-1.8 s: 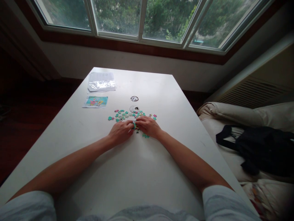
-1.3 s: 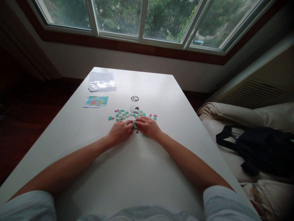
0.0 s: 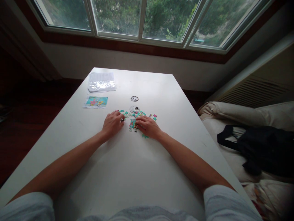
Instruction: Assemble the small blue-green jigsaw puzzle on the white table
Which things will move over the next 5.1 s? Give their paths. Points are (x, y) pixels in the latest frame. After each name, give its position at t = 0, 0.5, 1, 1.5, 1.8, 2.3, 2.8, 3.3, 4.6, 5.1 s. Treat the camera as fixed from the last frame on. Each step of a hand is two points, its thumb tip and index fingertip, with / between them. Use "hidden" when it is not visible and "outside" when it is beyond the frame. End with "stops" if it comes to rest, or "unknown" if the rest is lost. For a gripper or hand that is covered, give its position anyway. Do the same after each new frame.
blue-green puzzle piece: (122, 120) (129, 125) hidden hidden hidden (131, 129) stops
left hand: (123, 121)/(124, 120) (131, 127)/(132, 128) (133, 128)/(134, 128) (133, 129)/(135, 129) (132, 131)/(136, 131) (123, 118)/(123, 117) (120, 118)/(121, 118) (121, 121)/(121, 119) (124, 123)/(125, 122) (125, 121)/(125, 122)

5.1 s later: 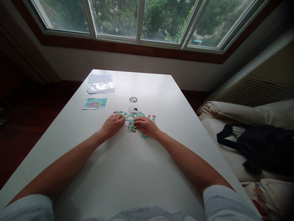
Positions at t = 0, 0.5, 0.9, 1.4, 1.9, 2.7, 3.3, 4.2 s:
partly assembled puzzle section: (132, 126) (132, 127) (131, 130) (133, 131) (133, 131) (136, 131) stops
blue-green puzzle piece: hidden (123, 114) (128, 120) (132, 124) (137, 120) (134, 118) (133, 120) hidden
left hand: (123, 122)/(123, 123) (122, 117)/(122, 119) (127, 122)/(128, 122) (130, 126)/(128, 125) (131, 129)/(130, 130) (133, 138)/(138, 132) stops
right hand: (137, 126)/(133, 125) (136, 126)/(132, 125) (135, 127)/(132, 126) (134, 125)/(134, 125) (138, 120)/(138, 121) (136, 119)/(135, 119) (135, 121)/(134, 120) (142, 112)/(141, 111)

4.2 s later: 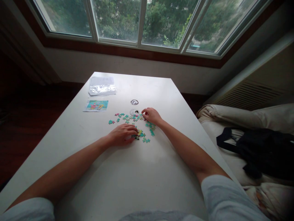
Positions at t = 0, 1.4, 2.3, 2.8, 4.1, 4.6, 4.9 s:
teal puzzle piece: (142, 114) (136, 122) (136, 121) (136, 118) (135, 119) hidden hidden
left hand: (133, 139)/(139, 136) (133, 138)/(139, 135) (133, 137)/(137, 134) (133, 133)/(136, 130) (126, 124)/(132, 121) (130, 125)/(132, 125) (129, 125)/(131, 126)
right hand: (143, 115)/(142, 114) (137, 123)/(136, 123) (138, 121)/(137, 122) (138, 119)/(136, 117) (138, 121)/(136, 119) (141, 119)/(139, 118) (155, 115)/(152, 115)

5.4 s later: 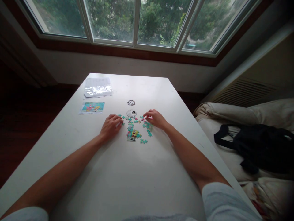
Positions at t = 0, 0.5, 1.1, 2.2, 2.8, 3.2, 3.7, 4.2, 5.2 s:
dark patterned puzzle piece: (145, 117) (143, 119) (141, 119) (133, 127) (131, 128) (131, 128) (131, 127) hidden hidden
left hand: (121, 124)/(124, 123) (124, 126)/(127, 125) (128, 131)/(131, 130) (127, 132)/(130, 132) stops
right hand: (147, 118)/(144, 117) (144, 120)/(143, 119) (143, 120)/(142, 119) (135, 128)/(133, 129) (133, 132)/(131, 130) (133, 132)/(131, 131) (133, 132)/(132, 131) (148, 117)/(146, 117) (152, 119)/(152, 117)

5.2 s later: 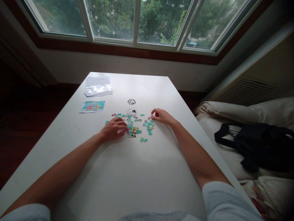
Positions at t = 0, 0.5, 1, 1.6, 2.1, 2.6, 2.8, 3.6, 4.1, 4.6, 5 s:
left hand: (125, 131)/(129, 131) (125, 130)/(128, 131) (124, 127)/(126, 129) (125, 127)/(127, 128) (118, 118)/(119, 120) (116, 118)/(118, 118) (115, 118)/(118, 118) (115, 118)/(118, 117) (118, 119)/(120, 118) stops
right hand: (152, 118)/(152, 116) (153, 117)/(152, 117) (153, 116)/(153, 115) (152, 116)/(153, 115) (151, 117)/(151, 116) (150, 117)/(148, 117) (146, 118)/(143, 116) (141, 121)/(140, 121) stops

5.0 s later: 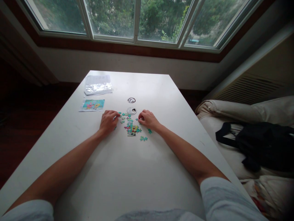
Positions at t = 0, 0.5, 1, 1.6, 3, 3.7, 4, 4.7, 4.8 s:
pink and green puzzle piece: (139, 118) (139, 119) (137, 120) (131, 122) (124, 123) (124, 123) (124, 125) stops
left hand: (118, 117)/(121, 117) (118, 117)/(121, 117) (117, 117)/(120, 117) (128, 124)/(130, 124) (122, 123)/(124, 123) (123, 124)/(126, 122) (124, 125)/(125, 125) stops
right hand: (139, 120)/(140, 119) (140, 120)/(140, 119) (139, 121)/(138, 121) (133, 125)/(133, 120) (134, 126)/(134, 127) stops

